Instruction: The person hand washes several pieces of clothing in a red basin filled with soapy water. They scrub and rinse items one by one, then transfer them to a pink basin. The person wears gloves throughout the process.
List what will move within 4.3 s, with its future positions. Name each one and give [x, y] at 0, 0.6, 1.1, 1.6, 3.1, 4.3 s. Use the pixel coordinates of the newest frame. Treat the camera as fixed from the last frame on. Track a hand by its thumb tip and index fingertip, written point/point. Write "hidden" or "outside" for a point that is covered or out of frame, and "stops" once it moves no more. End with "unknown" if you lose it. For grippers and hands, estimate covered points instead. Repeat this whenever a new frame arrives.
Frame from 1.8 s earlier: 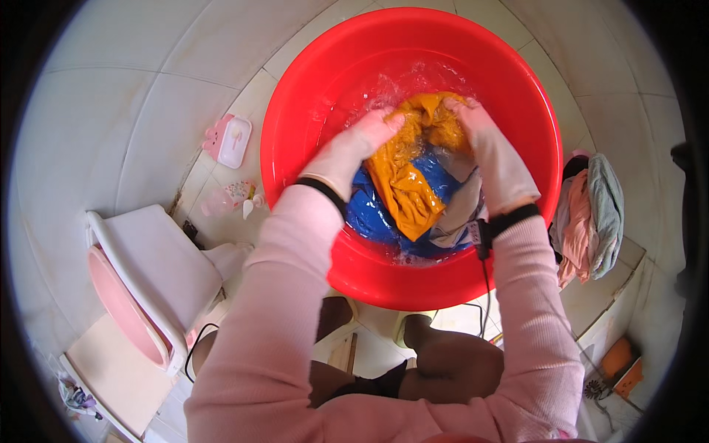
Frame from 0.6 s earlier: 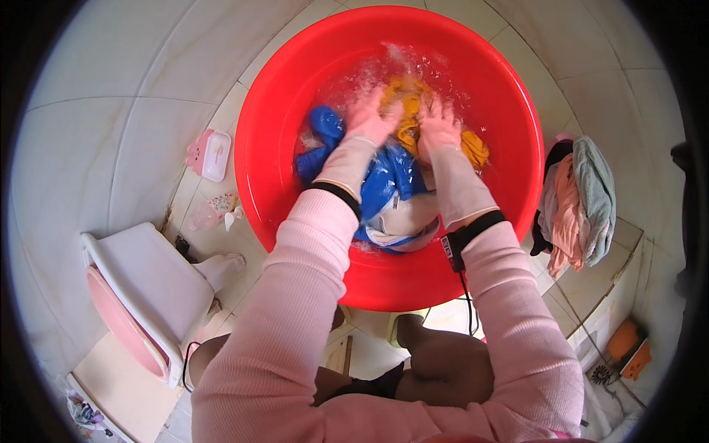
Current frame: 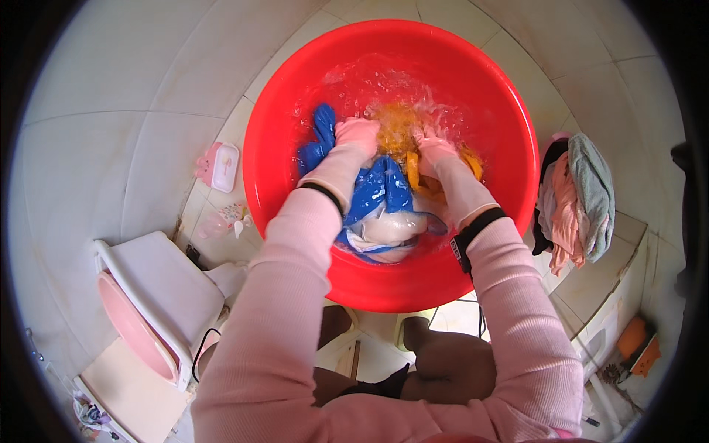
mustard orange garment: [401, 135] [397, 123] [394, 112] [364, 46] [372, 189] [96, 343]
left hand: [366, 139]/[371, 131] [354, 112]/[358, 93] [395, 93]/[387, 84] [189, 68]/[274, 11] [404, 141]/[404, 148] [69, 334]/[71, 327]
right hand: [420, 158]/[415, 129] [429, 112]/[440, 95] [404, 157]/[405, 96] [457, 67]/[453, 52] [385, 256]/[376, 252] [401, 157]/[396, 148]

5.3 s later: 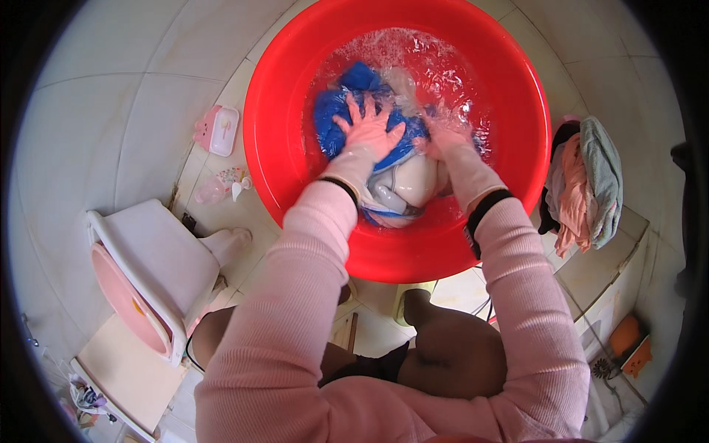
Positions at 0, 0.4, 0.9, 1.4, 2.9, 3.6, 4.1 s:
blue and beige fleece garment: [385, 150] [395, 150] [415, 143] [441, 148] [421, 107] [451, 119] [463, 97]
left hand: [403, 129]/[387, 99] [379, 103]/[363, 99] [378, 110]/[381, 106] [410, 144]/[407, 119] [385, 83]/[397, 62] [427, 92]/[424, 65] [397, 166]/[373, 81]
right hand: [417, 145]/[420, 104] [443, 98]/[442, 93] [452, 111]/[457, 104] [453, 132]/[429, 97] [381, 114]/[392, 55] [353, 138]/[357, 110] [390, 87]/[394, 72]

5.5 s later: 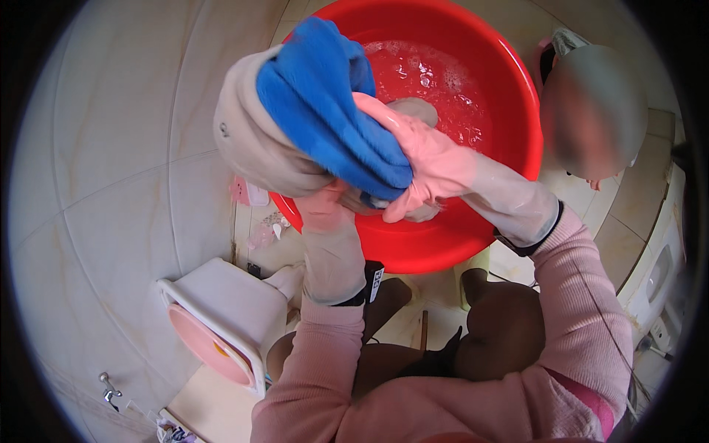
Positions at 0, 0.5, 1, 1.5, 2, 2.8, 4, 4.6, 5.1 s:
blue and beige fleece garment: [310, 116] [288, 124] [291, 127] [313, 142] [107, 320] [187, 363] [201, 344] stops
gray-green garment: [613, 102] [613, 102] [613, 102] [613, 102] hidden hidden [596, 74] [352, 130] [384, 161]
peach garment: [583, 129] [583, 129] [583, 129] [583, 129] [583, 129] [583, 129] [583, 129] [583, 114] [596, 98]
left hand: [314, 170]/[310, 136] [261, 175]/[271, 132] [254, 162]/[276, 108] [256, 171]/[283, 118] [78, 320]/[52, 245] [177, 357]/[166, 348] [305, 221]/[291, 173] [346, 127]/[336, 110] [372, 152]/[351, 134]
right hand: [385, 175]/[336, 108] [377, 188]/[358, 93] [384, 155]/[364, 110] [380, 97]/[364, 101] [493, 83]/[488, 76] [486, 30]/[474, 30] [619, 95]/[630, 100] [574, 127]/[597, 78] [610, 92]/[608, 67]

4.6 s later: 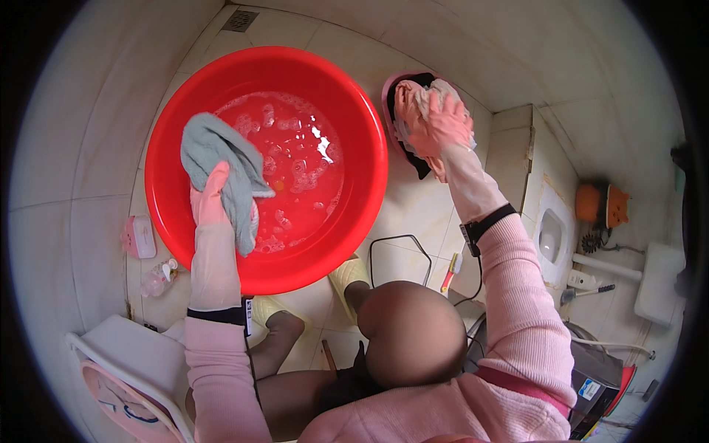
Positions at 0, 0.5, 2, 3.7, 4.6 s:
gray-green garment: [225, 166] [253, 199] [245, 235] stops
peach garment: [430, 127] [437, 110] [260, 213] stops
pale blue garment: hidden [413, 131] [247, 137] [258, 158] [258, 167]
cream fleece garment: hidden [449, 73] [280, 177] stops
left hand: [220, 164]/[213, 151] [242, 191]/[224, 178] [284, 205]/[285, 207] [254, 163]/[244, 141] [272, 161]/[254, 134]
right hand: [419, 137]/[436, 93] [445, 97]/[445, 80] [272, 134]/[268, 99] [258, 140]/[273, 129] [272, 167]/[268, 131]

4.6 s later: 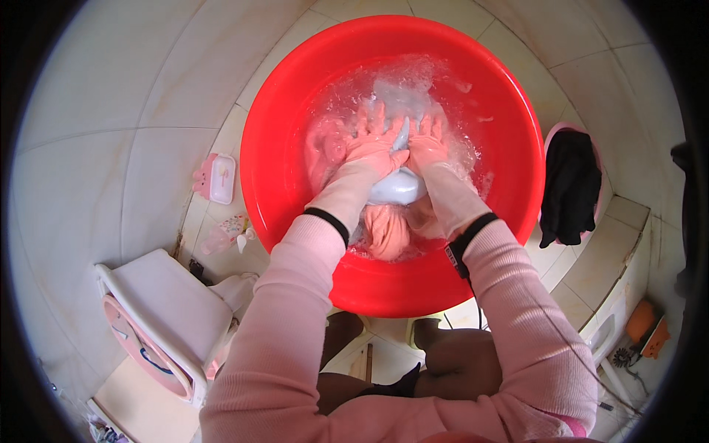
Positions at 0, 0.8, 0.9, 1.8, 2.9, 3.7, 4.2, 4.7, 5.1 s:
pale blue garment: [395, 166] [383, 160] [380, 160] [391, 184] [408, 207] stops
cream fleece garment: [425, 218] [425, 218] [425, 218] [450, 184] [401, 121] [411, 121] [383, 124] [389, 129] [383, 122]
left hand: [404, 155]/[392, 115] [378, 133]/[363, 115] [378, 134]/[362, 112] [382, 130]/[364, 112] [378, 119]/[361, 107] [396, 115]/[386, 123] [361, 122]/[356, 126] [366, 113]/[351, 98] [365, 127]/[349, 103]
right hand: [400, 159]/[407, 117] [401, 132]/[404, 107] [399, 143]/[399, 106] [430, 135]/[429, 104] [425, 132]/[424, 116] [408, 123]/[404, 107] [414, 149]/[401, 132] [388, 130]/[394, 108] [398, 132]/[405, 121]

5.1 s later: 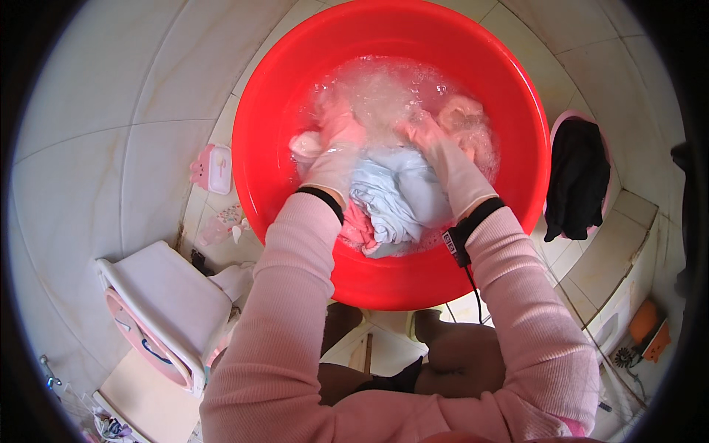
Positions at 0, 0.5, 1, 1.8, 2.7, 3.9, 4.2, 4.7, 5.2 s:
cream fleece garment: [380, 109] [389, 119] [385, 124] [379, 103] [402, 81] [421, 19] [379, 83] [342, 126] [387, 145]
left hand: [365, 114]/[348, 90] [364, 102]/[355, 98] [336, 98]/[338, 99] [346, 108]/[340, 83] [401, 111]/[393, 26] [452, 40]/outside [269, 114]/[287, 80] [256, 120]/[293, 84] [365, 133]/[372, 108]
right hand: [398, 118]/[407, 108] [403, 114]/[409, 97] [424, 128]/[425, 96] [415, 93]/[416, 68] [414, 103]/[393, 62] [390, 73]/[385, 40] [442, 55]/[429, 39] [392, 148]/[381, 111] [427, 96]/[397, 94]

